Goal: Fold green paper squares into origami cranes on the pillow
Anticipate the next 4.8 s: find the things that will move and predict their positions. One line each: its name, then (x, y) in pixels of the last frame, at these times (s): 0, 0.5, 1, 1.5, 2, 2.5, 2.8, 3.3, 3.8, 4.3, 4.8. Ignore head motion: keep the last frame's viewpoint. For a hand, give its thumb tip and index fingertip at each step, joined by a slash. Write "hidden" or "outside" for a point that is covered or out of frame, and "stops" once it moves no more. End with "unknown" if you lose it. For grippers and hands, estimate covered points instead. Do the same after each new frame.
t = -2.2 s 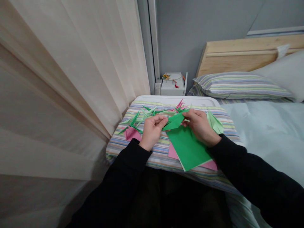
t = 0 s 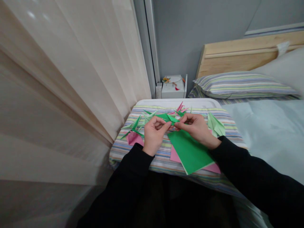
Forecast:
partly folded green paper crane: (171, 120) (173, 123) (174, 123) (172, 125) (170, 130) (170, 133) (171, 131) (171, 130) (170, 131) (170, 133) (171, 138)
left hand: (173, 122)/(163, 124) (169, 121)/(166, 121) (179, 128)/(174, 126) (176, 129)/(173, 125) (171, 135)/(165, 138) (171, 137)/(164, 138) (176, 135)/(174, 129) (179, 133)/(173, 125) (179, 131)/(175, 123) (180, 134)/(175, 125) (177, 128)/(173, 121)
right hand: (173, 124)/(180, 127) (174, 124)/(182, 121) (176, 123)/(184, 116) (175, 124)/(178, 116) (173, 128)/(178, 129) (171, 131)/(179, 131) (173, 127)/(183, 120) (174, 125)/(179, 128) (174, 124)/(178, 126) stops

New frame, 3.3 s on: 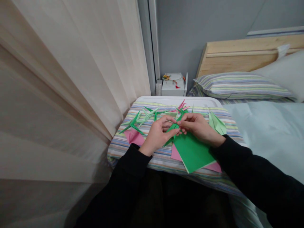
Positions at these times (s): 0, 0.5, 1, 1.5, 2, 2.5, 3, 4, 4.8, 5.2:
partly folded green paper crane: (173, 128) (172, 129) (172, 131) (173, 136) (169, 126) (173, 125) (174, 127) (174, 130) stops
left hand: (182, 131)/(175, 123) (182, 130)/(177, 121) (183, 132)/(178, 123) (180, 126)/(175, 119) (163, 114)/(158, 115) (174, 120)/(169, 126) (172, 118)/(167, 127) (174, 121)/(168, 129) (171, 119)/(166, 124) (169, 117)/(166, 121)
right hand: (176, 123)/(181, 126) (177, 122)/(180, 124) (177, 122)/(180, 127) (176, 121)/(179, 125) (172, 130)/(175, 130) (177, 124)/(177, 122) (176, 126)/(175, 126) (172, 125)/(176, 130) (171, 127)/(178, 131) (171, 127)/(178, 131)

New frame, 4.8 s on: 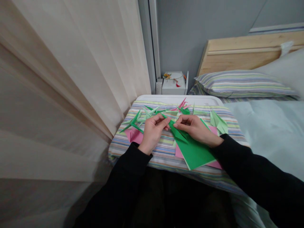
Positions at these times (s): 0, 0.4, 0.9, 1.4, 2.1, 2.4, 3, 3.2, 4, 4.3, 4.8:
partly folded green paper crane: (175, 128) (175, 129) (175, 130) (172, 137) (170, 110) (173, 117) (170, 114) (170, 115) (168, 116) (167, 115) (169, 116)
left hand: (172, 118)/(167, 123) (170, 116)/(167, 120) (169, 115)/(166, 114) (176, 123)/(174, 123) (172, 118)/(162, 103) (173, 119)/(170, 116) (170, 116)/(167, 118) (170, 116)/(167, 118) (173, 117)/(165, 121) (169, 116)/(159, 115) (169, 116)/(167, 115)
right hand: (172, 125)/(179, 130) (172, 126)/(179, 130) (173, 125)/(178, 130) (177, 121)/(177, 117) (184, 111)/(189, 112) (178, 122)/(181, 119) (179, 120)/(184, 120) stops

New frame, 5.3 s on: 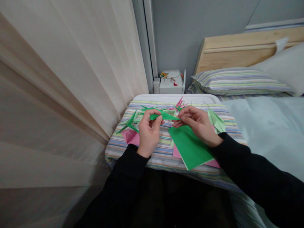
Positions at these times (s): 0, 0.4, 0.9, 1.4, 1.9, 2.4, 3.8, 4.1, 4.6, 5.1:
left hand: (163, 116)/(160, 114) (167, 120)/(162, 112) (172, 122)/(167, 117) (169, 118)/(160, 114) (171, 120)/(167, 122) (171, 120)/(167, 122) (164, 116)/(159, 116) (162, 116)/(159, 116) (160, 113)/(156, 114) (173, 122)/(166, 125)
right hand: (179, 116)/(180, 116) (174, 125)/(177, 121) (171, 127)/(176, 124) (171, 127)/(178, 124) (172, 127)/(175, 124) (170, 128)/(175, 124) (174, 124)/(179, 120) (173, 129)/(176, 125) (174, 133)/(174, 130) (173, 134)/(175, 127)

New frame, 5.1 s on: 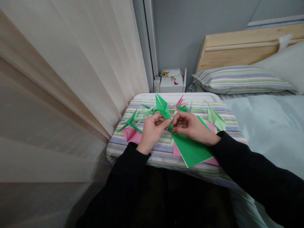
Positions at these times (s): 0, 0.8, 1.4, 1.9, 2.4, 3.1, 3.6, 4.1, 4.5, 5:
partly folded green paper crane: (165, 111) (172, 115) (173, 122) (173, 125) (173, 125) (172, 124) (175, 126) (173, 125) stops
left hand: (173, 120)/(166, 124) (164, 115)/(160, 116) (171, 118)/(168, 118) (173, 121)/(170, 124) (171, 120)/(168, 123) (169, 117)/(165, 121) (173, 120)/(169, 125) (166, 115)/(162, 122) (171, 118)/(167, 121) (162, 114)/(161, 117)
right hand: (173, 132)/(175, 126) (177, 116)/(179, 116) (174, 122)/(177, 124) (175, 123)/(176, 128) (177, 122)/(177, 126) (176, 120)/(176, 125) (175, 122)/(176, 127) (177, 122)/(178, 125) (172, 123)/(174, 123) (171, 124)/(178, 127)

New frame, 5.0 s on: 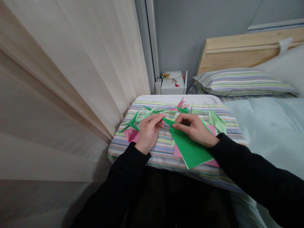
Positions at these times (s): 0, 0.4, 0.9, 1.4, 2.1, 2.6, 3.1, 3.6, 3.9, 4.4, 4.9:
partly folded green paper crane: (174, 125) (174, 123) (174, 126) (174, 127) (175, 127) (174, 127) (174, 127) (171, 122) (170, 117) (170, 119) (174, 118)
left hand: (163, 115)/(162, 118) (170, 118)/(166, 117) (169, 118)/(165, 116) (166, 118)/(161, 120) (167, 116)/(162, 120) (161, 113)/(159, 115) (160, 113)/(158, 115) (169, 117)/(164, 121) (168, 116)/(163, 115) (169, 118)/(159, 107) (173, 120)/(169, 118)
right hand: (172, 125)/(179, 129) (174, 123)/(178, 125) (172, 125)/(174, 126) (171, 126)/(178, 129) (171, 125)/(178, 128) (172, 125)/(178, 128) (171, 127)/(179, 129) (174, 121)/(176, 124) (175, 121)/(176, 124) (175, 123)/(178, 119) (175, 126)/(177, 120)

